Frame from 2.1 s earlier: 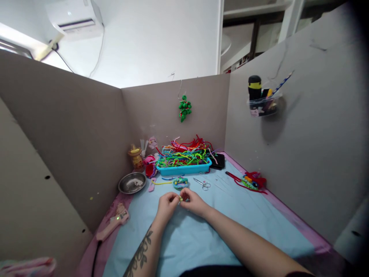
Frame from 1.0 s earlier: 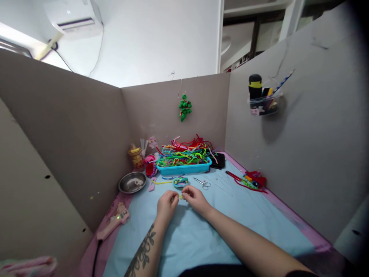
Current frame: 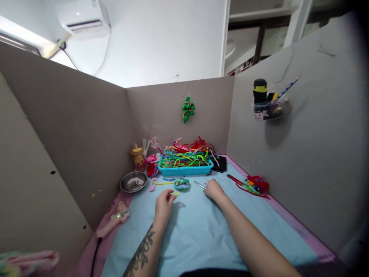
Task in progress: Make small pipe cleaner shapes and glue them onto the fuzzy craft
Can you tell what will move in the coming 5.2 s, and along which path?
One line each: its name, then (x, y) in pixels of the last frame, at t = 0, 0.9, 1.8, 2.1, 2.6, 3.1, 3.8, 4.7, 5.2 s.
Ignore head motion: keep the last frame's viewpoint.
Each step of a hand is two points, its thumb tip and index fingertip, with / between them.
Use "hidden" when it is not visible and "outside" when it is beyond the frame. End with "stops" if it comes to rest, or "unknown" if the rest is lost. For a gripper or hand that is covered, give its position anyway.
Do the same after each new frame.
small metal scissors: (201, 185) (185, 202) (183, 202) (182, 201) (183, 202) (185, 203) (187, 199) (199, 190) (199, 190)
coiled yellow pipe cleaner piece: (176, 193) (173, 190) (176, 191) (176, 191) (177, 189) (177, 190) (176, 205) hidden hidden
right hand: (207, 189)/(208, 187) (186, 213)/(192, 208) (183, 211)/(191, 214) (183, 211)/(191, 214) (184, 214)/(191, 212) (186, 212)/(191, 215) (187, 206)/(190, 209) (165, 204)/(156, 211) unknown

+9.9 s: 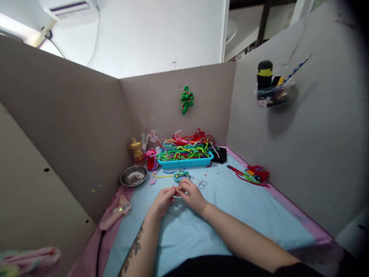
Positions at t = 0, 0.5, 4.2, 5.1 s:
coiled yellow pipe cleaner piece: (176, 189) (184, 180) hidden hidden
disposable face mask: hidden hidden (172, 208) (180, 214)
left hand: (177, 188)/(183, 192) (170, 182)/(173, 181) (152, 205)/(169, 199) (162, 203)/(161, 192)
right hand: (179, 190)/(178, 193) (185, 181)/(184, 181) (176, 210)/(174, 190) (188, 193)/(188, 196)

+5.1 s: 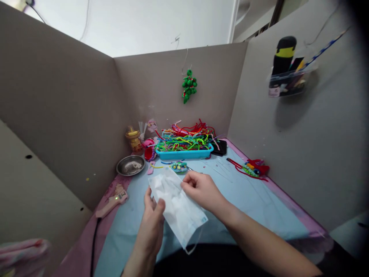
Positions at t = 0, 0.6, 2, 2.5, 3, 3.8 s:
disposable face mask: (176, 206) (189, 224) (193, 177) (234, 198) (210, 192) (185, 185)
left hand: (158, 195)/(157, 184) (158, 216)/(158, 193) (129, 211)/(114, 181) unknown
right hand: (185, 186)/(186, 189) (193, 191)/(202, 192) (192, 166)/(196, 166) (222, 166)/(208, 170) unknown

